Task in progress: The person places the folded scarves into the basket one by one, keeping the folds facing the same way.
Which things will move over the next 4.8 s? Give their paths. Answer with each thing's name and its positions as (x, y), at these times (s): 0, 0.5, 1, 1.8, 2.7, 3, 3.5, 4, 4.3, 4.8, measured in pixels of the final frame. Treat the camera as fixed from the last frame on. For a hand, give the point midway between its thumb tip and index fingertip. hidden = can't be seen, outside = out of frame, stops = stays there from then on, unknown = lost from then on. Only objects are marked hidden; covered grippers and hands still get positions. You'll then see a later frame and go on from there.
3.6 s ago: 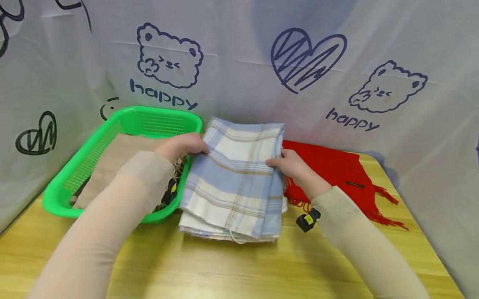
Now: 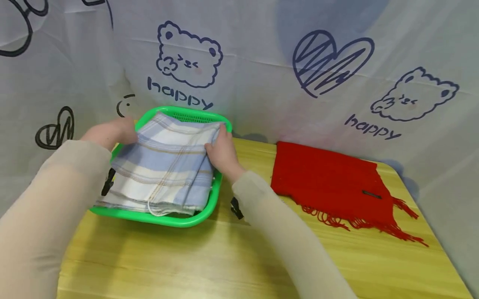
blue and white plaid scarf: (166, 164) (173, 161) (177, 160) (167, 162) stops
red fringed scarf: (331, 184) (331, 184) (331, 184) (331, 184) (340, 181) (337, 181) (330, 185) (322, 195) (318, 200) (314, 200)
right hand: (210, 136) (184, 182) (183, 185) (196, 158) unknown

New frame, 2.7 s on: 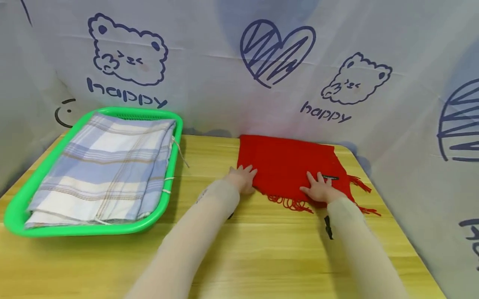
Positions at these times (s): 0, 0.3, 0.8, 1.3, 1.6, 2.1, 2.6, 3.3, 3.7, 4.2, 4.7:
red fringed scarf: (290, 169) (289, 169) (284, 174) (277, 184) (273, 188) (269, 189) (269, 196) (263, 201) (264, 201) (254, 199) (255, 199)
left hand: (253, 176) (255, 182) (257, 195) (264, 207) (264, 215) (246, 183) (243, 196) unknown

